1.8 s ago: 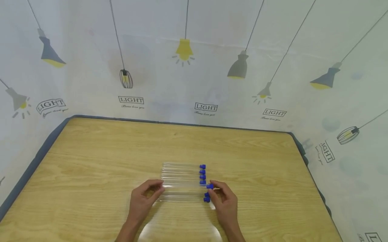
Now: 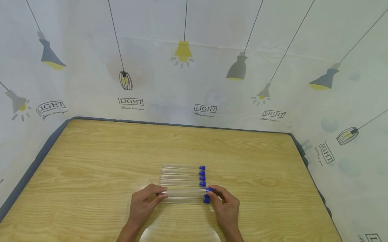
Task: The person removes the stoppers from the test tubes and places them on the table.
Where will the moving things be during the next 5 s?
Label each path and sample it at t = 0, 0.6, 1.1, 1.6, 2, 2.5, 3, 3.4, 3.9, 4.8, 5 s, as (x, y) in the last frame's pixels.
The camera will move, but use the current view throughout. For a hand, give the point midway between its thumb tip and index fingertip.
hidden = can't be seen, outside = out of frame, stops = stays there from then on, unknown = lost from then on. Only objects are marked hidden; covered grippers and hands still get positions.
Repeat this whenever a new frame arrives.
blue stopper: (209, 190) (206, 193) (205, 198) (207, 196) stops
right hand: (209, 186) (206, 190) (205, 194) (206, 193) stops

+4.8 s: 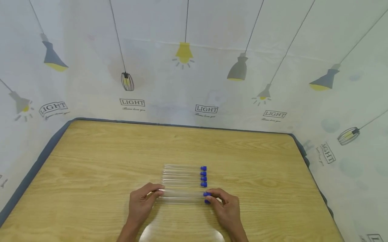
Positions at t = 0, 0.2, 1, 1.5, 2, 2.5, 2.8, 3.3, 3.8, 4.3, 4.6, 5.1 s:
blue stopper: (207, 194) (207, 194) (208, 194) (215, 189) (210, 189) stops
right hand: (207, 192) (207, 191) (208, 191) (215, 186) (208, 185) stops

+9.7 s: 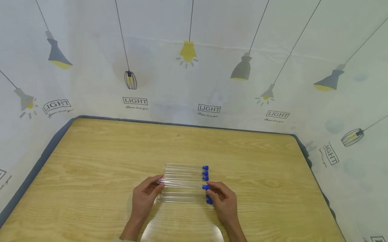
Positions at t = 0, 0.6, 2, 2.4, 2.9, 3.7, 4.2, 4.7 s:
clear test tube: (182, 184) (184, 185) (181, 188) (181, 188) (182, 187) (174, 176) (178, 179) (179, 179)
blue stopper: (206, 187) (208, 188) (206, 193) (206, 192) (207, 191) (223, 184) (219, 183) (212, 179)
left hand: (165, 179) (167, 181) (165, 181) (166, 181) (166, 182) (153, 173) (158, 174) (160, 175)
right hand: (208, 184) (208, 185) (205, 190) (206, 189) (206, 188) (222, 181) (217, 179) (211, 176)

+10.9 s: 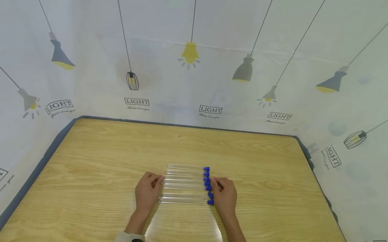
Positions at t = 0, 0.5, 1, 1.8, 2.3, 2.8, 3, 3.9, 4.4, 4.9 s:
right hand: (210, 176) (210, 177) (211, 177) (212, 177) (212, 179) (209, 177) (207, 179) (209, 178) (206, 181) (202, 184)

